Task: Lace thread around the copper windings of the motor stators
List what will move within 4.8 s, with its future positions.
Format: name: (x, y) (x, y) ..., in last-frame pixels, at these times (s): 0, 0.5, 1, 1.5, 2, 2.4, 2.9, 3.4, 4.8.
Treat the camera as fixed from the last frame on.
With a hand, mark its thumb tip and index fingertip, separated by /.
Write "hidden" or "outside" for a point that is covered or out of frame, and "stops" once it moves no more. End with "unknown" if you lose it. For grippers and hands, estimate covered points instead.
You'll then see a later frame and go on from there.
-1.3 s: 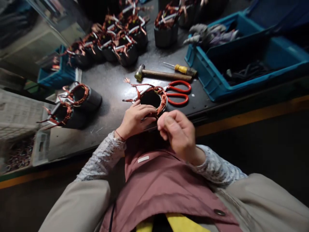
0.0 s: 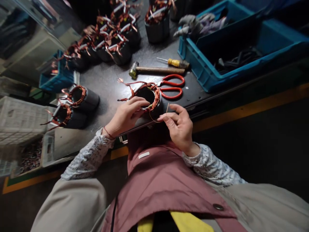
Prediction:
motor stator with copper windings: (147, 101) (148, 98) (148, 98) (149, 97) (148, 98) (146, 97) (143, 96) (144, 97) (150, 98)
thin lacing thread: (154, 119) (150, 119) (147, 119) (147, 117) (147, 119) (148, 114) (144, 113) (151, 116) (150, 117)
left hand: (142, 110)/(149, 105) (143, 103)/(148, 103) (145, 103)/(150, 102) (143, 102)/(151, 105) (143, 102)/(150, 101) (147, 115)/(147, 108) (146, 110)/(146, 109) (151, 118)/(154, 113) (145, 98)/(152, 101)
right hand: (163, 117)/(165, 110) (154, 118)/(155, 122) (150, 115)/(151, 122) (146, 116)/(149, 121) (148, 118)/(150, 124) (153, 124)/(151, 127) (142, 120)/(142, 124) (157, 121)/(154, 125) (153, 116)/(155, 123)

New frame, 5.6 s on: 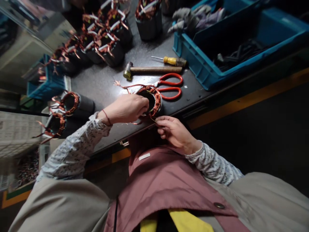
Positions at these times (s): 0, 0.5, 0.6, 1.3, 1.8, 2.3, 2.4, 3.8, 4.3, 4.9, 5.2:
left hand: (145, 107)/(144, 111) (150, 108)/(148, 114) (152, 111)/(151, 115) (153, 115)/(153, 117) (152, 115)/(152, 118) (150, 114)/(152, 117) (150, 113)/(151, 115) (148, 114)/(149, 116) (152, 116)/(153, 119) (148, 116)/(149, 119) (146, 106)/(149, 110)
right hand: (155, 123)/(157, 122) (161, 125)/(155, 121) (160, 125)/(155, 119) (154, 120)/(155, 118) (151, 124)/(152, 124) (155, 114)/(151, 117) (155, 116)/(151, 119) (154, 123)/(154, 126) (156, 119)/(154, 123) (158, 116)/(154, 119) (156, 122)/(156, 121)

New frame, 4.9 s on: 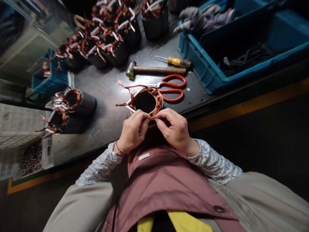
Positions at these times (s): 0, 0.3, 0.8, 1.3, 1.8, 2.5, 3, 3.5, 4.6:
thin lacing thread: (152, 118) (153, 120) (153, 120) (157, 116) (155, 118) (152, 121) (152, 124) (153, 122) (150, 124)
left hand: (147, 119)/(149, 122) (147, 109)/(149, 112) (148, 110)/(152, 107) (153, 116)/(153, 118) (153, 119)/(156, 119) (149, 121)/(150, 123) (149, 122)/(151, 124) (149, 122)/(152, 124) (145, 119)/(144, 118)
right hand: (158, 119)/(154, 122) (156, 124)/(155, 124) (156, 123)/(156, 123) (157, 125)/(153, 124) (158, 120)/(154, 121) (155, 122)/(151, 124) (155, 128)/(152, 131) (154, 125)/(151, 130) (152, 133)/(148, 138)

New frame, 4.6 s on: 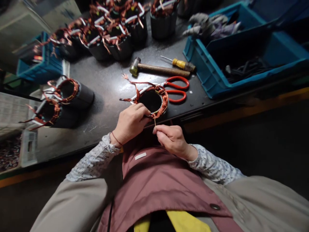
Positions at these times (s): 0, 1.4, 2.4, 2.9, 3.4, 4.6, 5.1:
motor stator with copper windings: (152, 102) (150, 99) (147, 99) (149, 101) (149, 101) (147, 100) (92, 98)
red-handled scissors: (174, 89) (174, 89) (174, 89) (174, 90) (202, 117) hidden (165, 92)
thin lacing thread: (155, 122) (151, 125) (145, 121) (143, 120) (150, 121) hidden hidden
left hand: (149, 117)/(148, 116) (148, 114)/(149, 112) (140, 119)/(143, 116) (147, 124)/(146, 120) (154, 130)/(155, 139) (157, 113)/(156, 102) (106, 104)/(103, 97)
right hand: (157, 131)/(152, 136) (148, 123)/(150, 124) (168, 131)/(159, 130) (179, 94)/(171, 88) (190, 125)/(180, 114) unknown

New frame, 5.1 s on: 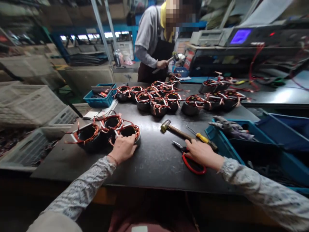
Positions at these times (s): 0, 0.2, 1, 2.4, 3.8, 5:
motor stator with copper windings: (127, 135) (127, 131) (128, 129) stops
motor stator with copper windings: (159, 108) (159, 108) (151, 144) (155, 150) stops
left hand: (135, 146)/(135, 138) (135, 138)/(134, 132) (151, 162)/(155, 146) (140, 131)/(139, 124) (195, 225)/(209, 223) (195, 214)/(197, 218)
right hand: (186, 151)/(186, 146) (166, 120)/(165, 114) (153, 160)/(152, 150) (176, 152)/(170, 151) (214, 231)/(208, 226) (236, 230)/(227, 230)

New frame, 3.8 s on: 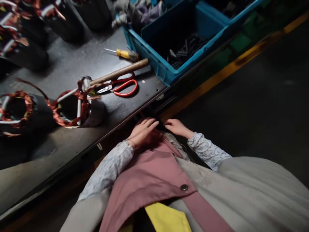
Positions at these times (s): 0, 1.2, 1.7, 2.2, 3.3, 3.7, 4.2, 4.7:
thin lacing thread: hidden (163, 124) (161, 126) (157, 127) (80, 119) (68, 112) (94, 128) (86, 123)
left hand: (150, 134)/(157, 126) (154, 126)/(157, 126) (150, 115)/(151, 116) (154, 132)/(155, 127) (87, 124)/(83, 122) (86, 122)/(84, 120) (74, 124)/(77, 116) (73, 116)/(78, 120)
right hand: (166, 126)/(162, 126) (171, 117)/(168, 120) unknown

